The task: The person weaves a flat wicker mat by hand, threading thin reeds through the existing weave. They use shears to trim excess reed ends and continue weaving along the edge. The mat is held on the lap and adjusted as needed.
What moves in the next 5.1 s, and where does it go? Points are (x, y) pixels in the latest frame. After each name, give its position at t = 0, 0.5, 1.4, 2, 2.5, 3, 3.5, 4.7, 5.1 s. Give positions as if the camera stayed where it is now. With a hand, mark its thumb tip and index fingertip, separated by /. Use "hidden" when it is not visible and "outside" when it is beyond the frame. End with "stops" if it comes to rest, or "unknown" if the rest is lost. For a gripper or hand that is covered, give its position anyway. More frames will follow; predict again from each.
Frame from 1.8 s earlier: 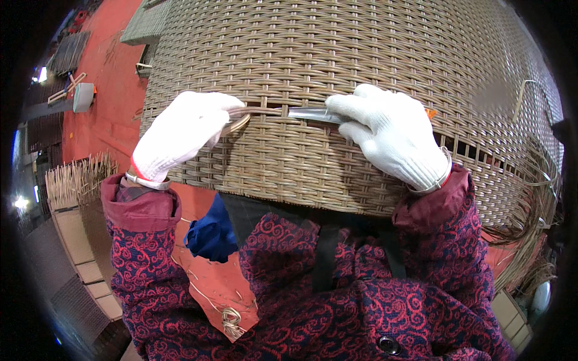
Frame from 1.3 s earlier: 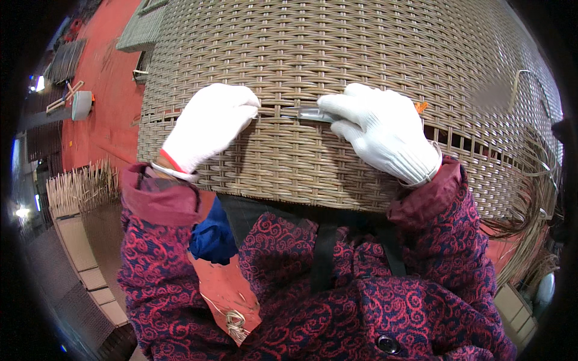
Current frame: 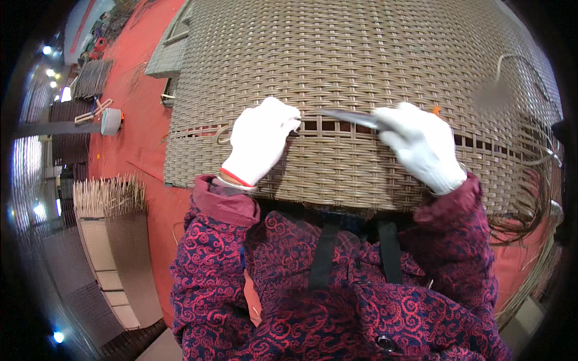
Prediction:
orange-handled metal shears: (372, 121) (406, 102) (354, 130) (354, 130) (355, 132) (354, 132) (353, 133) (376, 136) (406, 127)
thin brown reed strand: (302, 120) (398, 131) (296, 113) (290, 127) (275, 129) (279, 129) (284, 134) (309, 124) (333, 125)
left hand: (295, 125)/(295, 117) (389, 136)/(387, 135) (271, 125)/(273, 125) (267, 132)/(266, 136) (257, 137)/(251, 139) (261, 139)/(256, 141) (267, 148)/(260, 148) (292, 122)/(300, 111) (329, 130)/(330, 111)
right hand: (385, 133)/(380, 118) (410, 119)/(411, 97) (366, 132)/(360, 123) (329, 133)/(330, 126) (325, 133)/(324, 125) (326, 135)/(321, 125) (327, 135)/(326, 125) (382, 143)/(376, 129) (410, 140)/(406, 120)

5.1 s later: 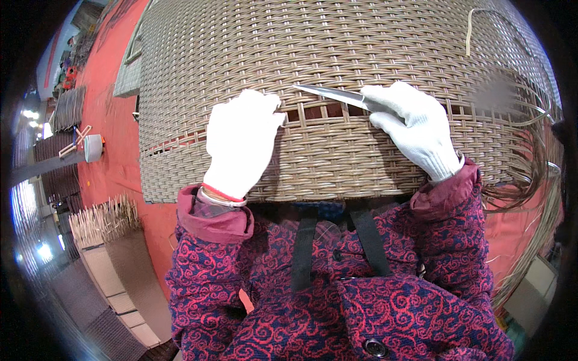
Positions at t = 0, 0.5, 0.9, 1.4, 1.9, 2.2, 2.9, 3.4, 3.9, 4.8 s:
orange-handled metal shears: (366, 103) (359, 91) (348, 120) (328, 117) (352, 115) (339, 116) (332, 115) (374, 113) (365, 22) (379, 28)
thin brown reed strand: (284, 116) (336, 108) (255, 113) (250, 134) (272, 122) (271, 122) (277, 121) (318, 114) (326, 109) (281, 127)
left hand: (281, 121)/(277, 101) (323, 115)/(321, 105) (280, 128)/(281, 121) (255, 136)/(272, 131) (261, 130)/(240, 143) (259, 129)/(238, 141) (266, 118)/(269, 113) (313, 128)/(316, 101) (314, 98)/(316, 92) (283, 158)/(265, 123)
right hand: (373, 116)/(365, 95) (367, 107)/(361, 82) (366, 132)/(351, 108) (337, 124)/(324, 107) (374, 117)/(358, 106) (322, 121)/(310, 112) (333, 119)/(324, 111) (388, 122)/(376, 103) (364, 32)/(356, 7) (299, 147)/(299, 143)

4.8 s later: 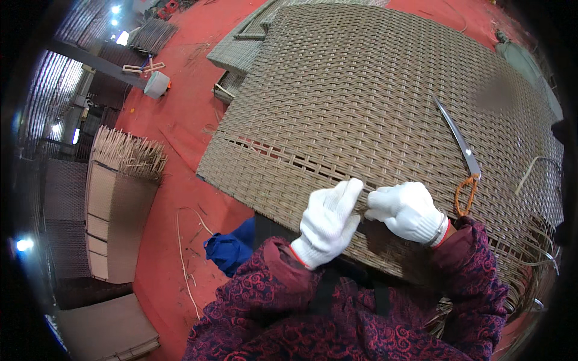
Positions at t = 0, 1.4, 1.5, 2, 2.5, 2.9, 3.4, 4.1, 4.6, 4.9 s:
thin brown reed strand: (366, 192) (398, 195) (399, 195) (378, 192) (446, 226) (400, 205) (208, 157) (247, 131) (237, 131) (233, 132)
brown woven wicker mat: (375, 126) (375, 126) (375, 126) (375, 126) (375, 126) (375, 126) (332, 101) stops
left hand: (351, 215)/(359, 184) (367, 214)/(368, 205) (368, 215)/(367, 207) (364, 212)/(360, 211) (360, 208)/(365, 202) (364, 218)/(365, 212) (202, 153)/(206, 147) (245, 142)/(255, 133) (237, 143)/(245, 132) (229, 141)/(234, 131)
right hand: (371, 215)/(371, 210) (424, 210)/(433, 201) (431, 213)/(440, 206) (382, 214)/(390, 212) (511, 280)/(517, 286) (479, 244)/(495, 239) (292, 190)/(276, 166) (302, 194)/(292, 165) stops

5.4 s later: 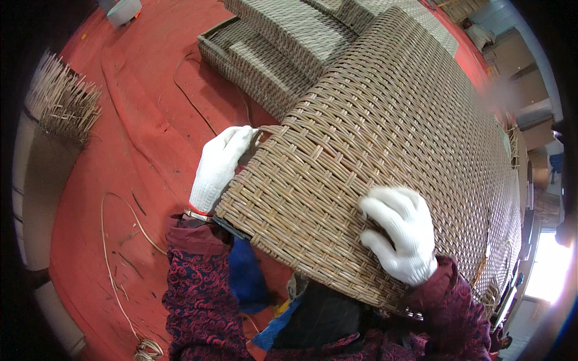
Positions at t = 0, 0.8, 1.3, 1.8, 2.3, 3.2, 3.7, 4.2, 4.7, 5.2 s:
thin brown reed strand: (264, 130) (272, 106) (283, 98) (275, 100) (289, 91) (280, 112) (272, 108) (277, 111) (278, 111) (289, 120)
brown woven wicker mat: (402, 149) (410, 151) (415, 150) (414, 148) (414, 146) (416, 148) (417, 149) (425, 152) (423, 149) (416, 149)
left hand: (245, 130)/(256, 137) (276, 116)/(278, 125) (284, 114)/(271, 112) (282, 110)/(269, 124) (297, 101)/(280, 106) (280, 109)/(275, 118) (269, 117)/(270, 112) (271, 119)/(275, 115) (273, 120)/(274, 114) (268, 126)/(272, 119)
right hand: (366, 234)/(367, 202) (301, 144)/(306, 138) (296, 138)/(298, 131) (306, 147)/(298, 135) (300, 146)/(296, 136) (293, 136)/(295, 127) (297, 140)/(303, 134) (307, 147)/(305, 135) (296, 138)/(303, 122) (303, 132)/(310, 117)

